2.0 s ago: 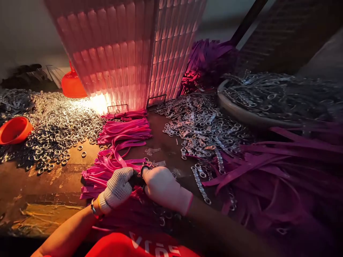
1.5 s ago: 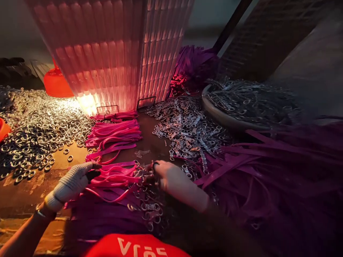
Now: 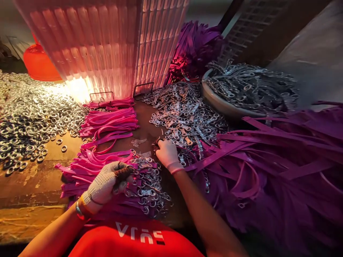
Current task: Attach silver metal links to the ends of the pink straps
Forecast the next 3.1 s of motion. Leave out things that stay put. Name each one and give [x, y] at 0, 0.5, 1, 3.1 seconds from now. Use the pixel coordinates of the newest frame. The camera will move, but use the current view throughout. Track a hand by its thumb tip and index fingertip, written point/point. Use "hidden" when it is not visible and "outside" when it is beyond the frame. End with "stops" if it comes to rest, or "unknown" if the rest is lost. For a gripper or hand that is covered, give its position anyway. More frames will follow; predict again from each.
silver metal link: [159, 141] [141, 180] [145, 151] hidden
left hand: [131, 168]/[130, 179] [139, 177]/[134, 184] [134, 147]/[131, 152] [104, 171]/[105, 170]
right hand: [159, 149]/[157, 146] [144, 183]/[136, 180] [147, 157]/[144, 157] [134, 184]/[137, 181]

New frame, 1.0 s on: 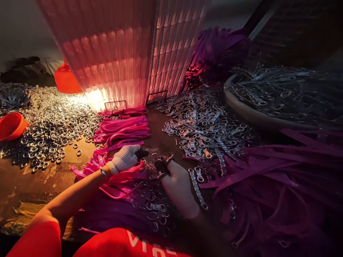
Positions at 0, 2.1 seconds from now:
left hand: [144, 154]/[140, 160] [113, 177]/[114, 175]
right hand: [157, 166]/[154, 167] [142, 194]/[146, 191]

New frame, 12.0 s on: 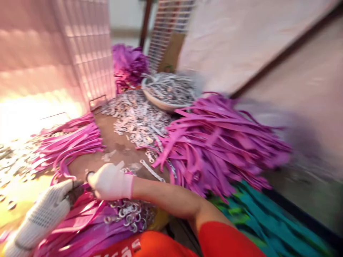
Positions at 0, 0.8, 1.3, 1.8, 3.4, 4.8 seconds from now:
bunch of silver metal rings: hidden [83, 202] [76, 210] [85, 211] hidden hidden
silver metal link: hidden [116, 140] [112, 147] [95, 177] [102, 154] [96, 178]
left hand: [80, 186]/[82, 179] [87, 175]/[92, 180] [79, 185]/[82, 189] [90, 185]/[95, 191] unknown
right hand: [88, 192]/[91, 184] [119, 143]/[120, 141] [115, 149]/[113, 149] [103, 185]/[95, 187] [107, 161]/[101, 162] [106, 180]/[97, 178]

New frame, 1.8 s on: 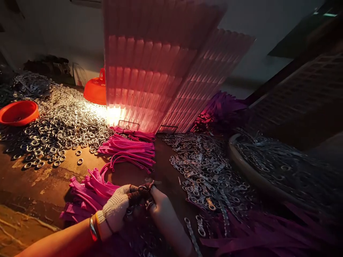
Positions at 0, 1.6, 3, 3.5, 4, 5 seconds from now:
bunch of silver metal rings: [130, 209] hidden hidden hidden [114, 190] [124, 210]
silver metal link: [148, 188] [159, 173] [143, 188] hidden hidden hidden
right hand: [149, 201]/[141, 196] [161, 183]/[154, 178] [150, 198]/[143, 189] [143, 200]/[141, 199] [177, 170]/[175, 171] [143, 192]/[135, 180]

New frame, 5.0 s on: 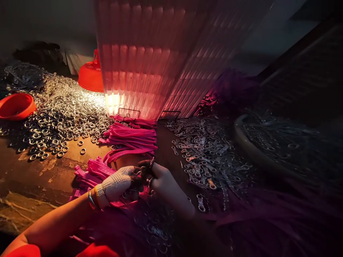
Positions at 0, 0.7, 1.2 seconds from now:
pink strap: hidden [143, 193] [138, 187]
right hand: [145, 176]/[137, 166] [153, 182]/[148, 182] [153, 182]/[151, 181]

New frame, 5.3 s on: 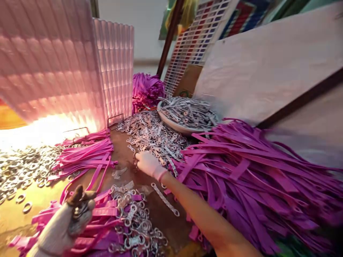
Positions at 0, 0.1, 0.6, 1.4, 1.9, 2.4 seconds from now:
bunch of silver metal rings: [80, 211] [86, 213] [96, 222] [96, 255] [100, 249] outside
silver metal link: hidden hidden [125, 158] [109, 215] [114, 213] [114, 228]
left hand: [80, 193]/[91, 197] [88, 186]/[100, 193] [105, 198]/[110, 196] [107, 220]/[111, 227] [109, 223]/[114, 209] [114, 226]/[112, 236]
right hand: [137, 162]/[136, 163] [135, 156]/[135, 156] [125, 163]/[123, 163] [108, 226]/[105, 212] unknown

